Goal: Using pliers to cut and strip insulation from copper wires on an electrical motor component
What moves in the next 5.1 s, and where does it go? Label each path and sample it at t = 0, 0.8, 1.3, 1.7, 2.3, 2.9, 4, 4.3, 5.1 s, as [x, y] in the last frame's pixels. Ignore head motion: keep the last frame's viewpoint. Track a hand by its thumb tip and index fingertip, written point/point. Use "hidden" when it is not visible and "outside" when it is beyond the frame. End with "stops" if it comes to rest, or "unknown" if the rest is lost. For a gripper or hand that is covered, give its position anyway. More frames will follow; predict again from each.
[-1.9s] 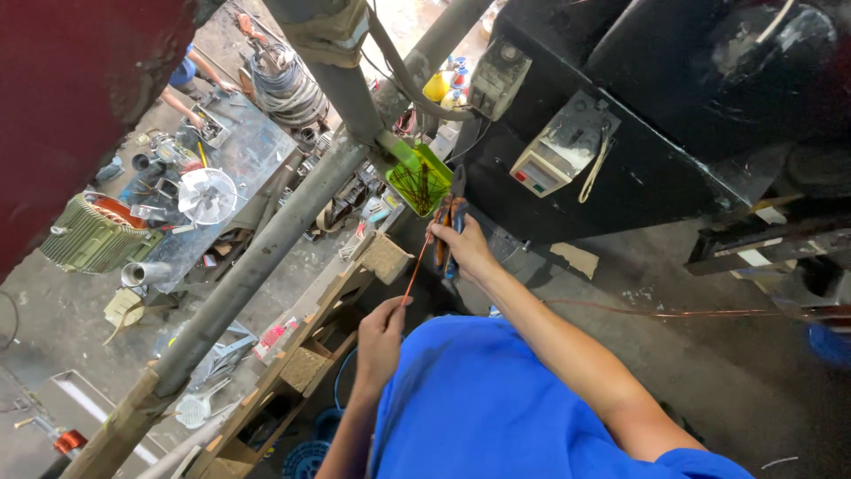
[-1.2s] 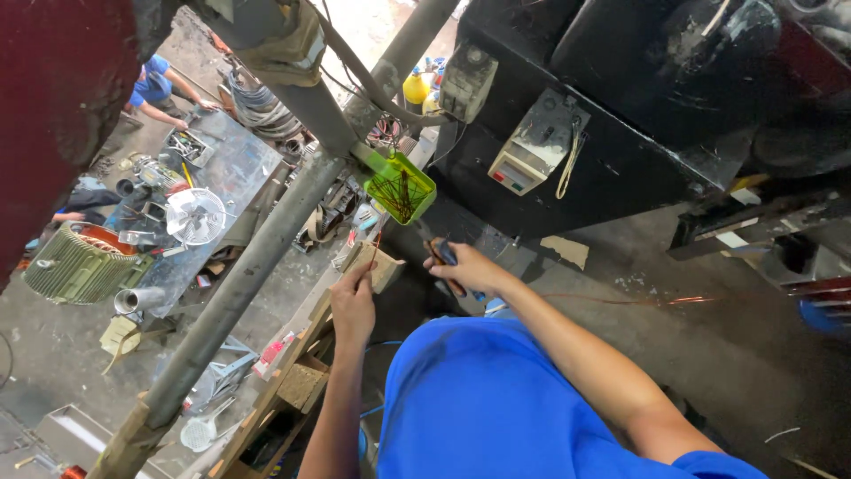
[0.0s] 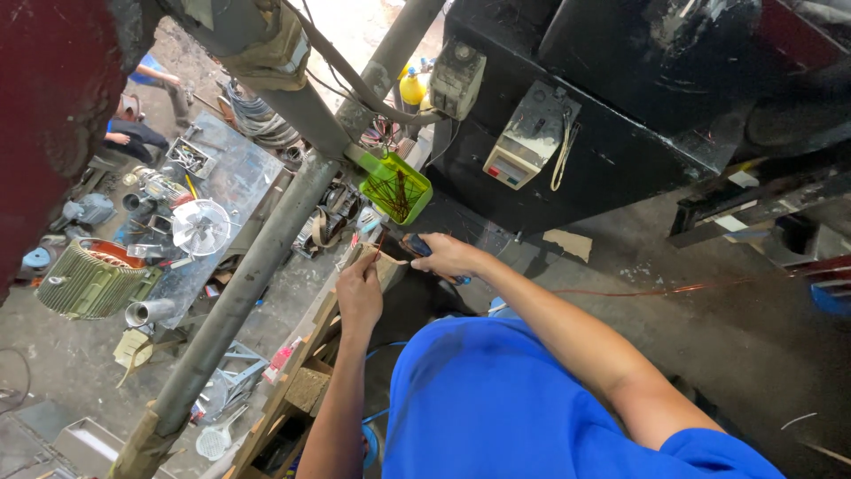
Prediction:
pliers with blue and orange handles: [416, 245] [409, 251] [415, 260] [434, 235] [429, 213] [432, 247] [415, 250] [406, 249] [437, 238]
copper wire strands: [378, 247] [380, 237] [365, 248] [406, 238] [408, 257] [371, 249] [383, 239] [379, 237] [416, 261]
left hand: [371, 264]/[379, 253] [375, 253]/[382, 245] [360, 274]/[366, 262] [398, 264]/[406, 250] [399, 289]/[412, 288] [362, 273]/[368, 259] [377, 261]/[385, 245] [373, 251]/[380, 239] [413, 274]/[411, 270]
right hand: [414, 262]/[419, 261] [394, 259]/[397, 258] [397, 265]/[405, 277] [411, 250]/[417, 241] [413, 231]/[414, 222] [427, 269]/[426, 258] [406, 264]/[413, 271] [396, 261]/[398, 265] [412, 254]/[417, 250]

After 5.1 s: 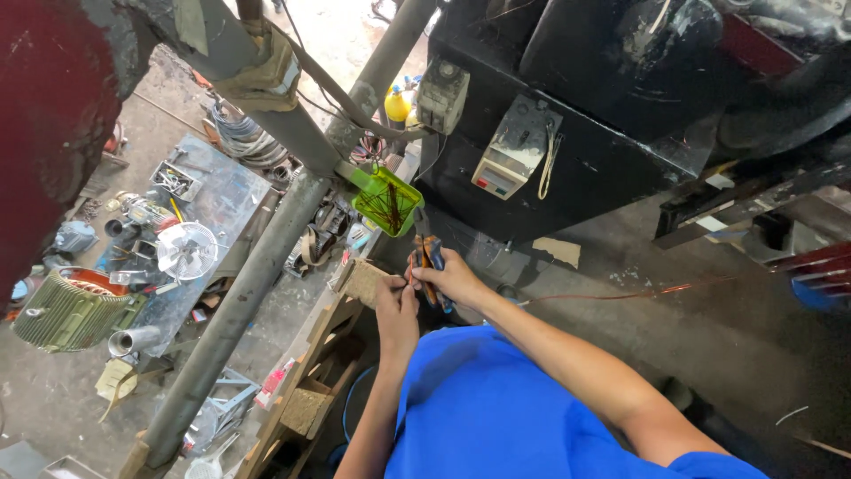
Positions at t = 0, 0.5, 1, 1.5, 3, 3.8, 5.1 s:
pliers with blue and orange handles: [429, 251] [433, 234] [429, 234] [415, 273] [402, 261] [430, 262] [566, 210]
copper wire strands: [410, 275] [410, 281] [374, 270] [374, 265] [373, 259] [404, 286] [534, 219]
left hand: [407, 288]/[405, 284] [405, 308]/[411, 307] [371, 313]/[379, 292] [370, 294]/[379, 281] [367, 285]/[378, 270] [403, 295]/[399, 286] [526, 230]/[526, 236]
right hand: [405, 269]/[410, 264] [411, 251]/[414, 248] [410, 252]/[416, 248] [408, 290]/[409, 286] [394, 275]/[397, 275] [412, 278]/[414, 270] [540, 221]/[547, 205]

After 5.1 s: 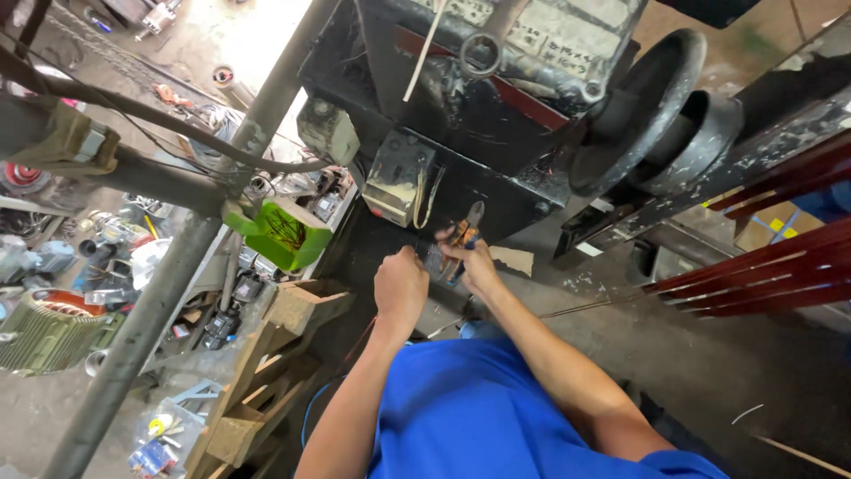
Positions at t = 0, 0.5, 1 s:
pliers with blue and orange handles: [465, 236] [443, 242] [518, 236]
left hand: [412, 261]/[415, 266] [412, 251]/[420, 253] [393, 264]/[398, 259]
right hand: [440, 247]/[447, 231] [425, 257]/[431, 245] [475, 261]/[489, 267]

